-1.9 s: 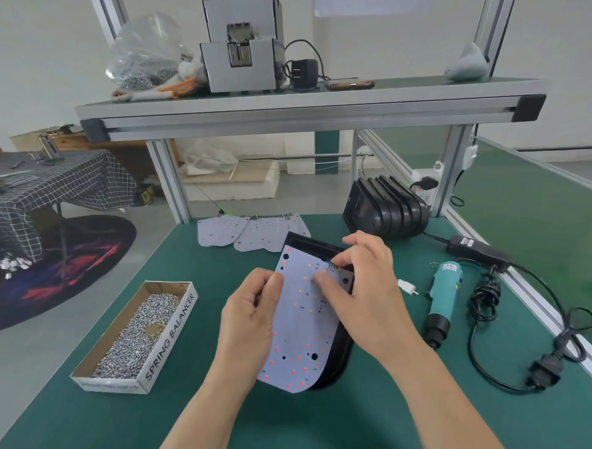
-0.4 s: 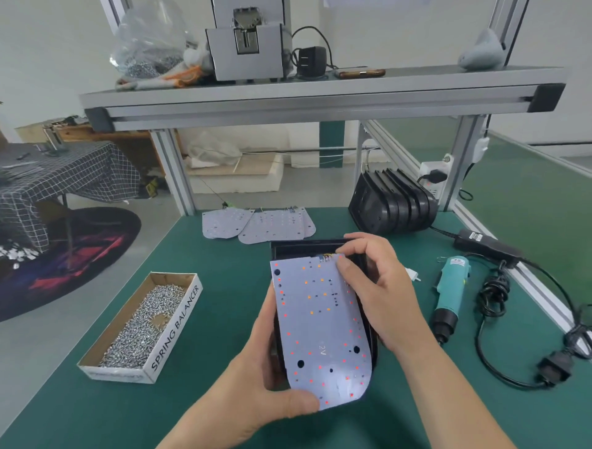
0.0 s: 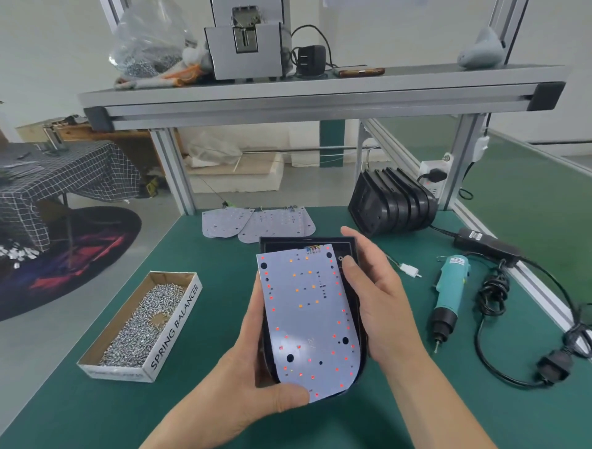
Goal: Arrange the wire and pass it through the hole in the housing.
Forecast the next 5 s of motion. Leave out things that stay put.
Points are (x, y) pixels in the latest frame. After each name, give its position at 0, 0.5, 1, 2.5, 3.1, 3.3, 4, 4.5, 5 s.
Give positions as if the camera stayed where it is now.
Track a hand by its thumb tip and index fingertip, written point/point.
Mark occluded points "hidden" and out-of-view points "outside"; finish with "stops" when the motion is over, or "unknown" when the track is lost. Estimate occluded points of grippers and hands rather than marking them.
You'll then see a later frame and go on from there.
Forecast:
white LED light panel: (309, 320) (305, 313) (302, 322) (298, 302) (288, 305) (298, 310) (317, 297) (321, 284) (323, 302)
black lamp housing with wire: (312, 313) (312, 313) (307, 321) (290, 293) (290, 304) (302, 310) (321, 298) (324, 287) (326, 303)
left hand: (307, 386)/(267, 274) (298, 365)/(257, 269) (263, 293)/(254, 246) (254, 267)/(243, 245) (237, 246)/(250, 243) (264, 253)/(279, 238) (290, 316)/(287, 230) (299, 301)/(284, 227) (312, 291)/(298, 252)
right hand: (341, 261)/(340, 231) (348, 257)/(348, 226) (345, 257)/(343, 228) (303, 311)/(322, 266) (301, 365)/(320, 276) (304, 364)/(320, 281) (320, 351)/(332, 274) (316, 339)/(355, 256) (341, 250)/(345, 257)

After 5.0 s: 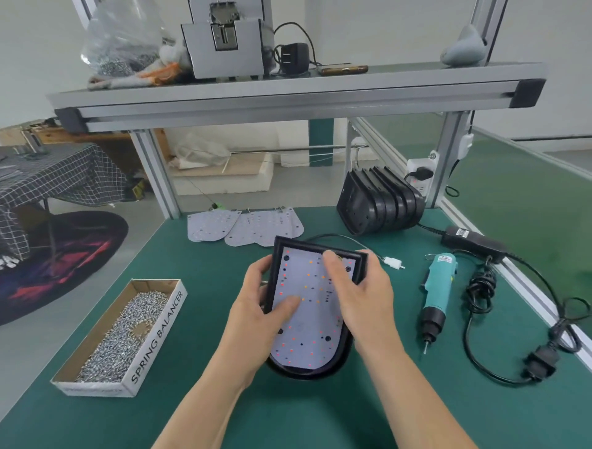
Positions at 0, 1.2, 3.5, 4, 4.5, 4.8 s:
white LED light panel: (310, 307) (274, 329) hidden hidden (280, 334) (308, 316)
black lamp housing with wire: (313, 307) (269, 319) (272, 316) (260, 313) (285, 305) (306, 318)
left hand: (298, 296)/(283, 256) (262, 286)/(260, 270) unknown
right hand: (327, 253)/(331, 259) (298, 285)/(287, 285) (289, 271)/(289, 259) (288, 279)/(285, 250) (296, 276)/(286, 257) (319, 260)/(301, 270)

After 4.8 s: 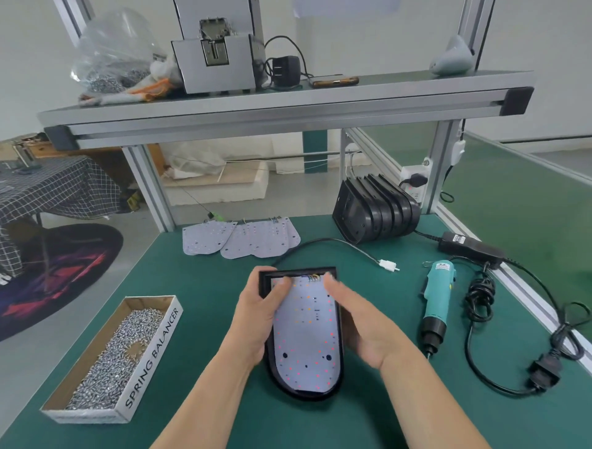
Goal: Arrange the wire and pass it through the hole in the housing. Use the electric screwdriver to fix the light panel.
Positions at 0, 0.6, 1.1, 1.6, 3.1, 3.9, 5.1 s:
white LED light panel: (306, 331) (318, 338) (313, 337) (328, 340) stops
black lamp housing with wire: (304, 333) (320, 339) (315, 335) (323, 336) stops
teal electric screwdriver: (437, 305) (437, 305) (437, 305) (437, 305) (437, 305) (434, 300) (399, 236)
small silver screws: hidden hidden hidden hidden (292, 299) hidden (326, 297)
left hand: (292, 277)/(286, 277) (308, 297)/(306, 278) (293, 297)/(290, 297) (144, 346)/(155, 337) (307, 292)/(297, 288) (320, 304)/(326, 307) (323, 299)/(329, 303)
right hand: (316, 274)/(298, 284) (323, 302)/(313, 295) (327, 314)/(334, 308) (329, 313)/(339, 313) (329, 313)/(336, 309) (420, 302)/(441, 294) (375, 220)/(386, 226)

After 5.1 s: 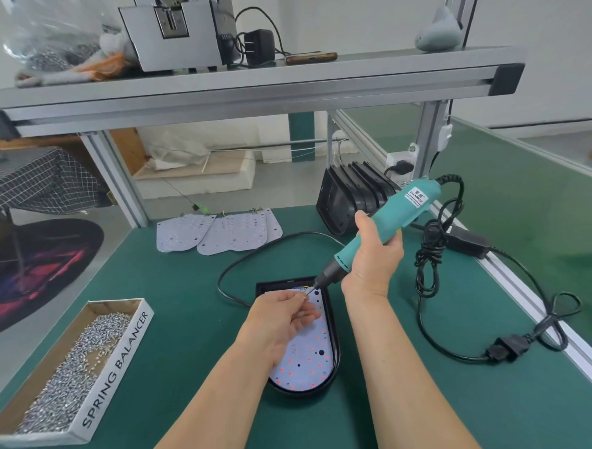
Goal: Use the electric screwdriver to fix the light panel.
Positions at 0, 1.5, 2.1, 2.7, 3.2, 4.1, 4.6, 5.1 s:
teal electric screwdriver: (381, 230) (374, 226) (358, 222) (358, 219) (433, 258) (458, 268) (465, 269) (466, 263)
small silver screws: (306, 294) hidden hidden hidden (324, 315) (325, 320) (329, 318) (333, 315)
left hand: (304, 297)/(310, 301) (309, 307)/(308, 293) (311, 307)/(307, 291) (310, 308)/(308, 294) (308, 322)/(317, 312) (321, 327)/(331, 322) (330, 329)/(339, 328) (328, 326)/(335, 323)
right hand: (357, 212)/(368, 218) (350, 213)/(358, 225) (331, 216)/(341, 230) (328, 209)/(337, 223) (418, 233)/(423, 245) (434, 240)/(435, 260) (443, 239)/(445, 259) (439, 237)/(440, 255)

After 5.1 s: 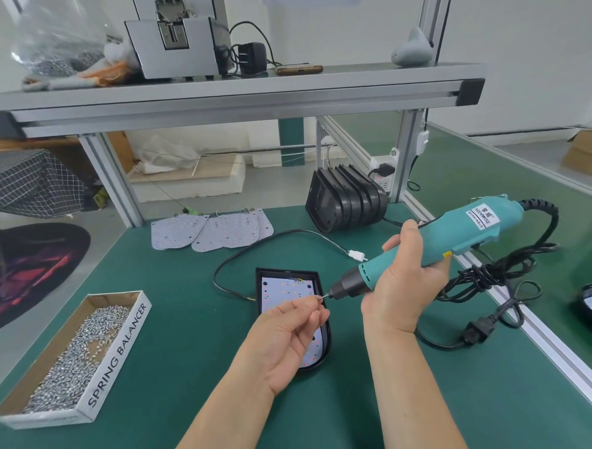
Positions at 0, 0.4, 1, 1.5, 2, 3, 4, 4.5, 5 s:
teal electric screwdriver: (428, 243) (420, 259) (382, 250) (340, 258) (330, 255) (402, 263) (408, 262) (405, 264) (404, 256)
small silver screws: (320, 297) (320, 293) hidden hidden hidden hidden (320, 299) (320, 295) (307, 290)
left hand: (316, 307)/(322, 305) (315, 299)/(320, 296) (282, 301)/(254, 331) (280, 317)/(272, 324) (281, 316)/(277, 316) (294, 280)/(294, 294) (313, 305)/(319, 300) (315, 300)/(321, 287) (252, 277)/(246, 290)
right hand: (409, 225)/(410, 240) (414, 233)/(416, 236) (360, 236)/(364, 247) (315, 251)/(322, 259) (302, 256)/(318, 279) (408, 236)/(392, 246) (412, 236)/(398, 247) (408, 239)/(395, 250) (406, 230)/(393, 242)

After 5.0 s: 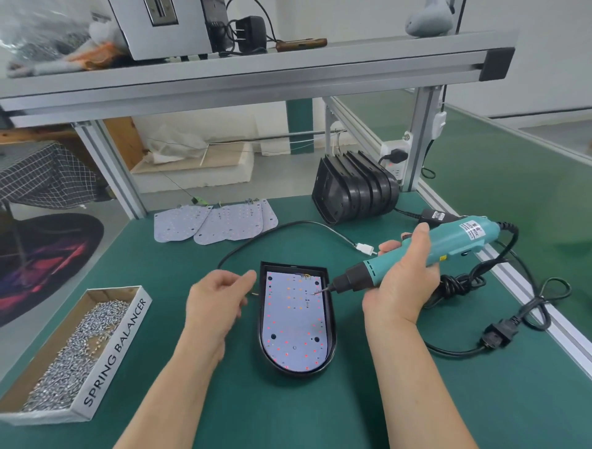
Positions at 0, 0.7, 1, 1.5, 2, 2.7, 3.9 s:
teal electric screwdriver: (416, 252) (385, 222) (384, 225) (383, 225) (325, 196) (300, 202) (428, 258)
small silver screws: (309, 289) (287, 281) (290, 282) hidden hidden hidden hidden
left hand: (252, 274)/(246, 287) (293, 283)/(296, 286) (284, 285)/(293, 273) (286, 291)/(278, 260) (277, 299)/(265, 304) (276, 298)/(266, 304) (277, 301)/(273, 308)
right hand: (420, 224)/(405, 237) (380, 192)/(371, 208) (382, 195)/(372, 212) (381, 198)/(372, 213) (303, 183)/(309, 201) (277, 194)/(286, 207) (412, 267)/(439, 239)

